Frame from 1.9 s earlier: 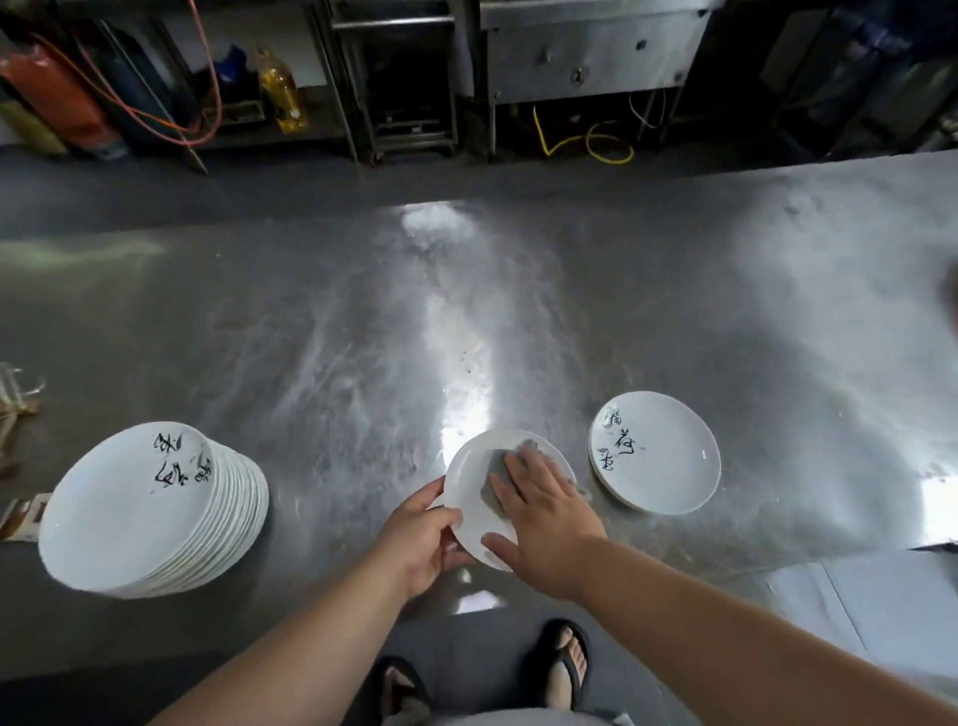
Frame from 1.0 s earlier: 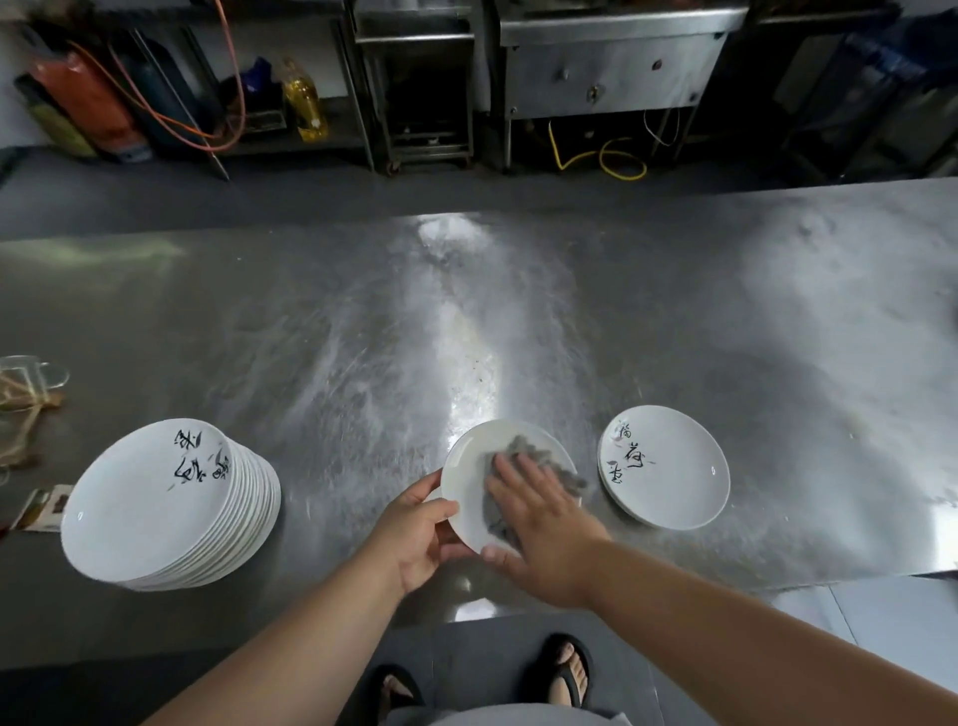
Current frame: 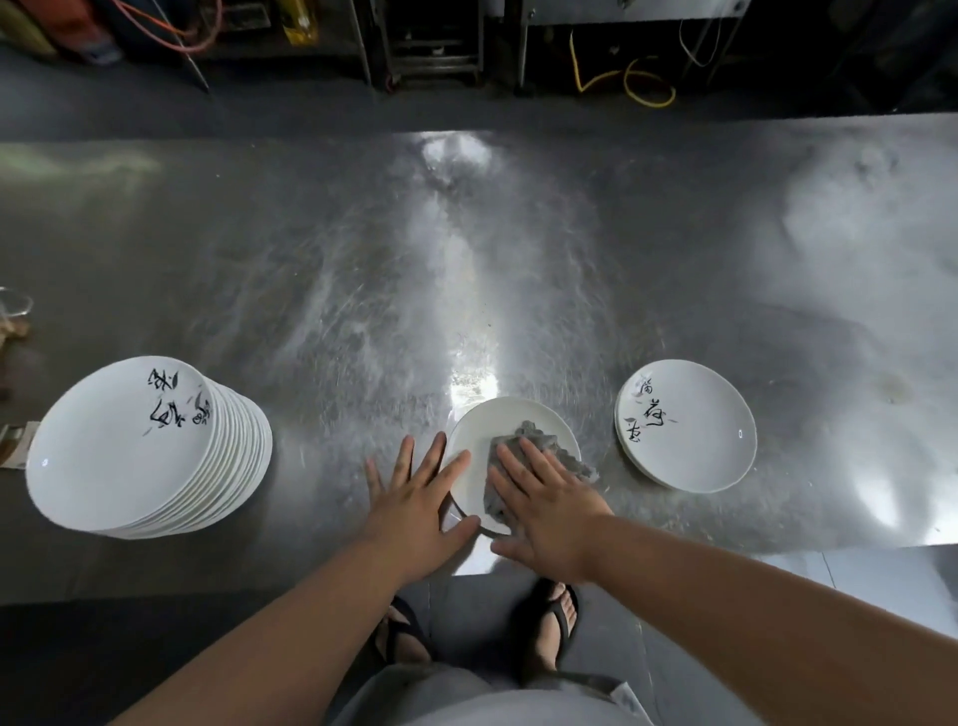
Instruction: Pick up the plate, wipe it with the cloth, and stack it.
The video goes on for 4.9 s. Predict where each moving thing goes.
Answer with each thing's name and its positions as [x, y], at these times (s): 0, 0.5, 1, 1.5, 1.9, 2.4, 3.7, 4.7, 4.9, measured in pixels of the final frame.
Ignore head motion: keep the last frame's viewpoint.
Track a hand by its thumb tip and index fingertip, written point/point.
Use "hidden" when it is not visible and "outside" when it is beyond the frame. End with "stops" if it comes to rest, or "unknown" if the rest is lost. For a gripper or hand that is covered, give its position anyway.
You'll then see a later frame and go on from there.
gray wiping cloth: [534, 470] [549, 447] [563, 463] [533, 424] [562, 441] [568, 457] [541, 413] [573, 448] [560, 421]
left hand: [477, 510]/[464, 447] [482, 499]/[463, 450] [483, 498]/[464, 447] [481, 501]/[467, 446] [481, 502]/[464, 446] [495, 515]/[465, 465] [490, 506]/[502, 471] [502, 509]/[491, 459] [491, 488]/[496, 435]
right hand: [489, 536]/[495, 460] [519, 520]/[524, 445] [527, 515]/[548, 444] [499, 485]/[497, 411] [516, 489]/[537, 419] [528, 511]/[553, 439] [504, 469]/[509, 400] [535, 497]/[556, 426] [524, 467]/[533, 399]

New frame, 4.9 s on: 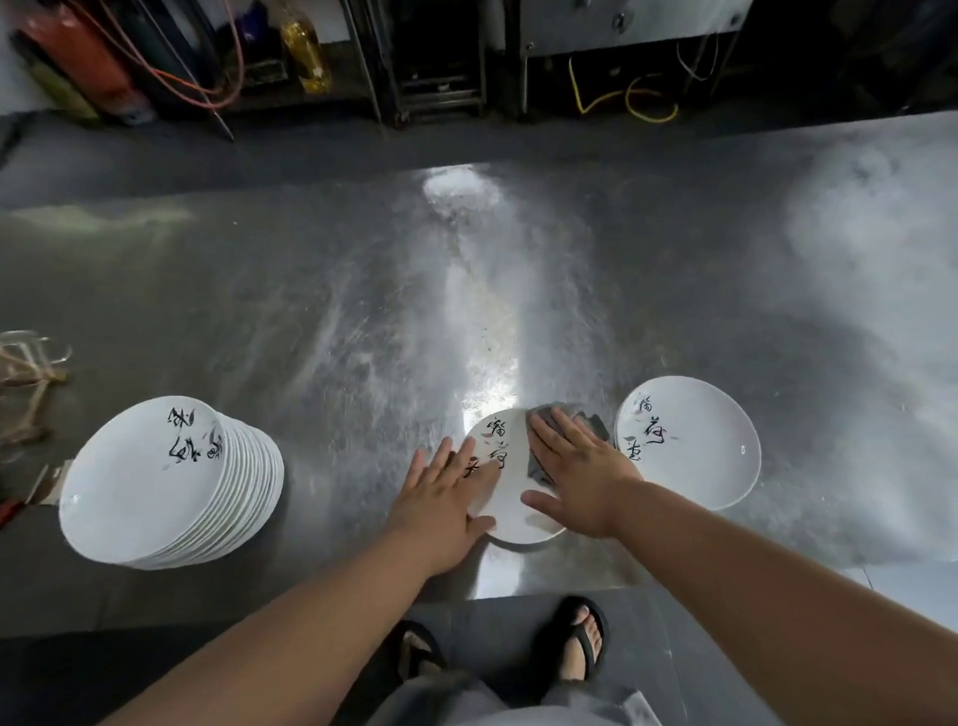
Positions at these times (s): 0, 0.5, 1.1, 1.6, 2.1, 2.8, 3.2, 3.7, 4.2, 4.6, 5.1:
white plate with black calligraphy: [519, 476] [516, 472] [516, 478] [512, 469] [489, 450] [475, 456] [455, 445] [439, 419] [428, 395] [432, 391] [463, 448]
gray wiping cloth: [558, 442] [560, 438] [581, 500] [580, 503] [583, 469] [480, 421] [467, 423] [461, 408] [456, 418] [470, 422] [433, 381]
left hand: [493, 511]/[496, 458] [493, 509]/[487, 452] [492, 487]/[475, 446] [436, 413]/[457, 459] [437, 447]/[438, 427] [420, 443]/[432, 420] [397, 430]/[408, 409] [379, 411]/[386, 391] [365, 396]/[371, 374] [365, 398]/[371, 370] [409, 415]/[420, 389]
right hand: [524, 490]/[532, 421] [521, 477]/[542, 414] [586, 497]/[573, 498] [572, 415]/[560, 472] [556, 461]/[583, 439] [449, 486]/[464, 387] [445, 490]/[452, 386] [434, 488]/[442, 377] [414, 529]/[435, 405] [436, 505]/[469, 397] [424, 422]/[403, 360]

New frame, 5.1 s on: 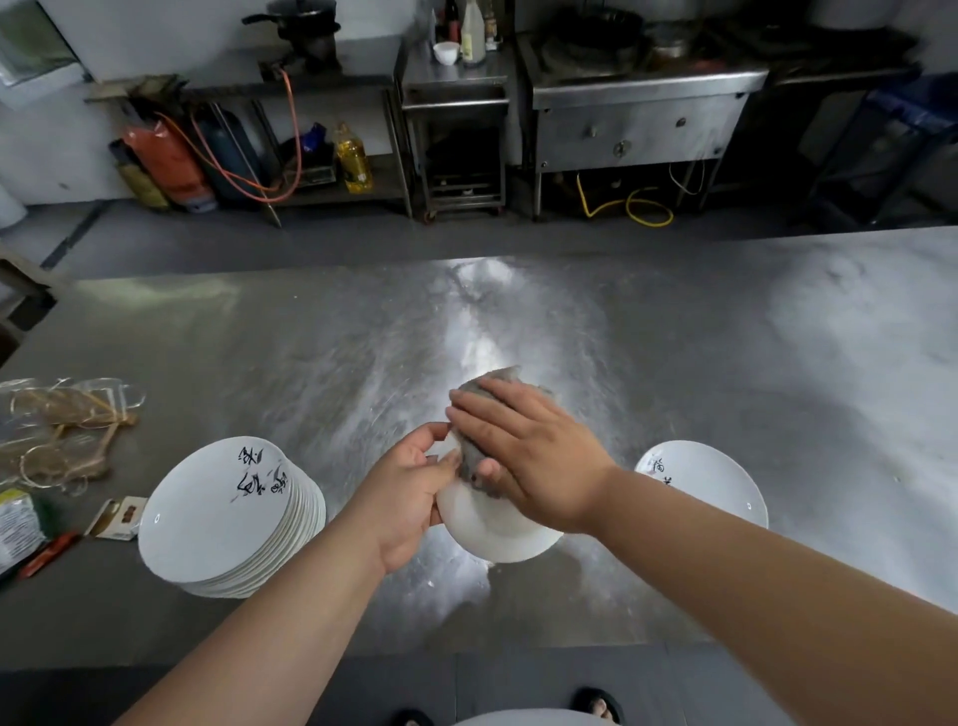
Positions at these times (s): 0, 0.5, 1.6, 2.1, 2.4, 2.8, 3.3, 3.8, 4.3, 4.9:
white plate with black calligraphy: [504, 482] [497, 473] [486, 424] [496, 375] [490, 423] [480, 397] [507, 403] [500, 372] [604, 395] [725, 486]
gray wiping cloth: [485, 422] [515, 444] [539, 438] [546, 414] [548, 406] [543, 395] [574, 371] [585, 359] [667, 400] [840, 555]
left hand: [461, 451]/[470, 431] [443, 451]/[454, 432] [432, 430]/[436, 408] [443, 405]/[442, 374] [435, 393]/[465, 378] [421, 394]/[444, 373] [445, 404]/[472, 390] [460, 395]/[474, 373] [576, 406]/[588, 389] [648, 414]/[693, 476]
right hand: [477, 454]/[460, 405] [520, 433]/[515, 385] [526, 456]/[560, 393] [554, 399]/[588, 353] [562, 397]/[549, 354] [544, 383]/[546, 329] [575, 382]/[552, 332] [555, 375]/[583, 331] [667, 392]/[648, 395] [795, 482]/[799, 510]

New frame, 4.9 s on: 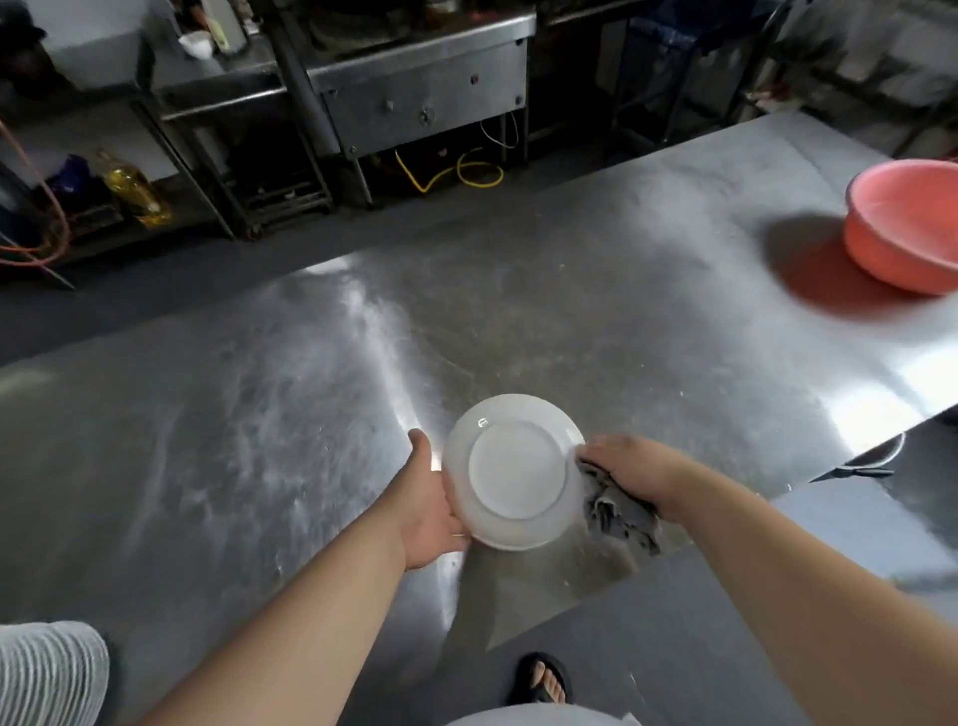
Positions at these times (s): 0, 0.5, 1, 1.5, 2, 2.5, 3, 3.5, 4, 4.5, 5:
white plate with black calligraphy: outside outside outside outside outside outside outside [256, 590] [319, 598] stops
gray wiping cloth: [617, 507] [602, 513] [589, 511] [578, 478] [166, 570] [10, 704] [60, 663] [355, 597] [411, 614] [325, 578] [311, 594]
left hand: [419, 428]/[486, 471] [464, 467]/[459, 466] [462, 476]/[448, 470] [431, 463]/[414, 456] outside outside outside [185, 600]/[171, 631] [258, 608]/[251, 633] [297, 653]/[263, 588] [297, 652]/[267, 590]
right hand: [569, 449]/[580, 474] [570, 468]/[572, 452] [561, 485]/[585, 474] [523, 439]/[573, 442] [87, 567]/[154, 536] outside [25, 621]/[47, 622] [327, 559]/[342, 563] [381, 574]/[394, 574] [303, 653]/[307, 580] [294, 672]/[292, 604]

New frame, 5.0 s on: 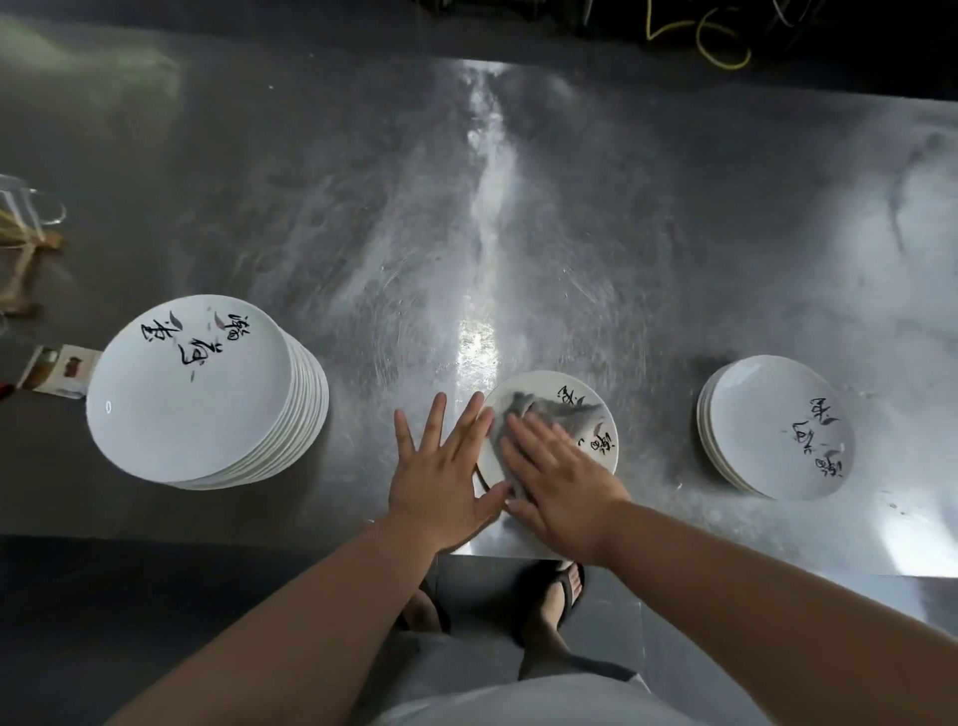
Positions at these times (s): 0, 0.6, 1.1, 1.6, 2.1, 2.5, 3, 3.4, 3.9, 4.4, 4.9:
white plate with black calligraphy: [546, 442] [546, 442] [546, 442] [541, 440] [539, 440] [543, 439] [526, 441] [527, 437] [559, 447] [560, 433] [558, 432]
gray wiping cloth: [536, 434] [548, 469] [568, 454] [592, 443] [593, 420] [586, 412] [550, 386] [570, 394] [579, 394] [616, 425] [623, 448]
left hand: [509, 478]/[486, 407] [509, 476]/[482, 405] [505, 475]/[479, 406] [500, 475]/[481, 407] [502, 473]/[483, 405] [503, 472]/[477, 405] [498, 454]/[501, 388] [503, 449]/[501, 389] [540, 495]/[530, 440] [534, 477]/[514, 403] [542, 480]/[512, 407]
right hand: [508, 495]/[508, 432] [543, 515]/[524, 470] [549, 512]/[545, 440] [567, 497]/[576, 439] [564, 467]/[575, 394] [550, 459]/[571, 389] [525, 449]/[520, 377] [521, 455]/[538, 375] [543, 458]/[554, 383] [577, 478]/[601, 401] [582, 495]/[608, 421]

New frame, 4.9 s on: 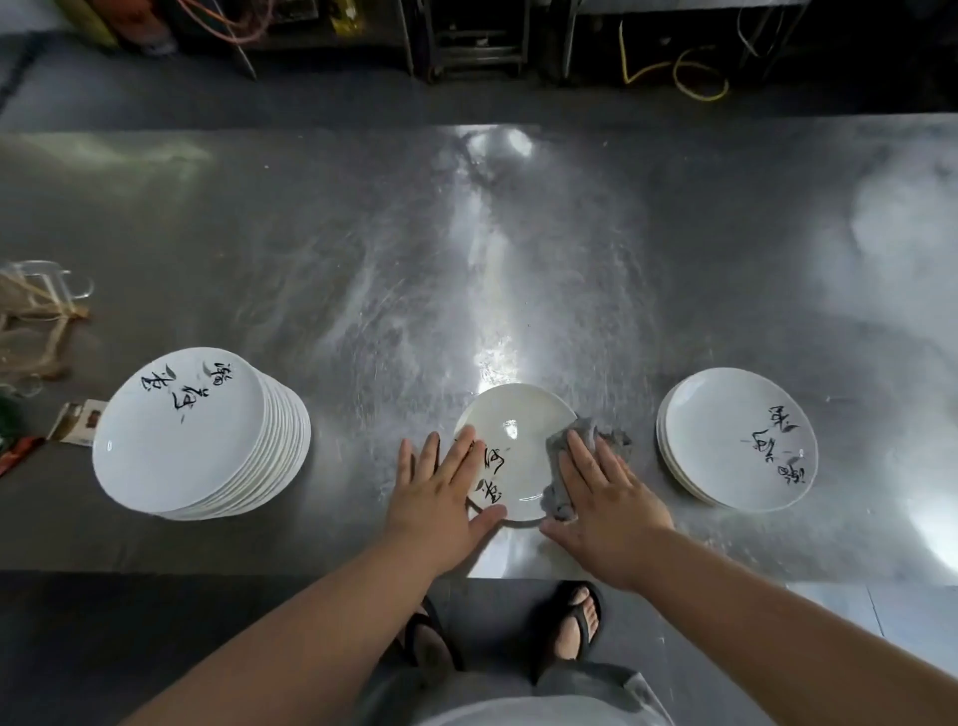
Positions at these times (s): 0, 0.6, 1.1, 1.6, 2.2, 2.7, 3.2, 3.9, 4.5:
white plate with black calligraphy: [516, 452] [518, 455] [516, 450] [517, 449] [497, 420] [518, 431] [509, 402] [506, 391] [530, 432]
gray wiping cloth: [579, 464] [579, 494] [580, 505] [591, 483] [622, 408] [513, 400] [523, 380] [540, 405] [543, 354]
left hand: [504, 499]/[476, 432] [496, 497]/[484, 440] [501, 494]/[484, 443] [450, 413]/[458, 455] [443, 409]/[450, 387] [470, 408]/[480, 390] [455, 383]/[462, 365] [452, 378]/[456, 358] [484, 406]/[488, 381]
right hand: [541, 512]/[566, 439] [535, 542]/[557, 467] [577, 558]/[567, 496] [583, 422]/[578, 453] [598, 418]/[614, 399] [477, 470]/[510, 357] [489, 447]/[522, 340] [519, 468]/[547, 360] [541, 365]/[532, 302]

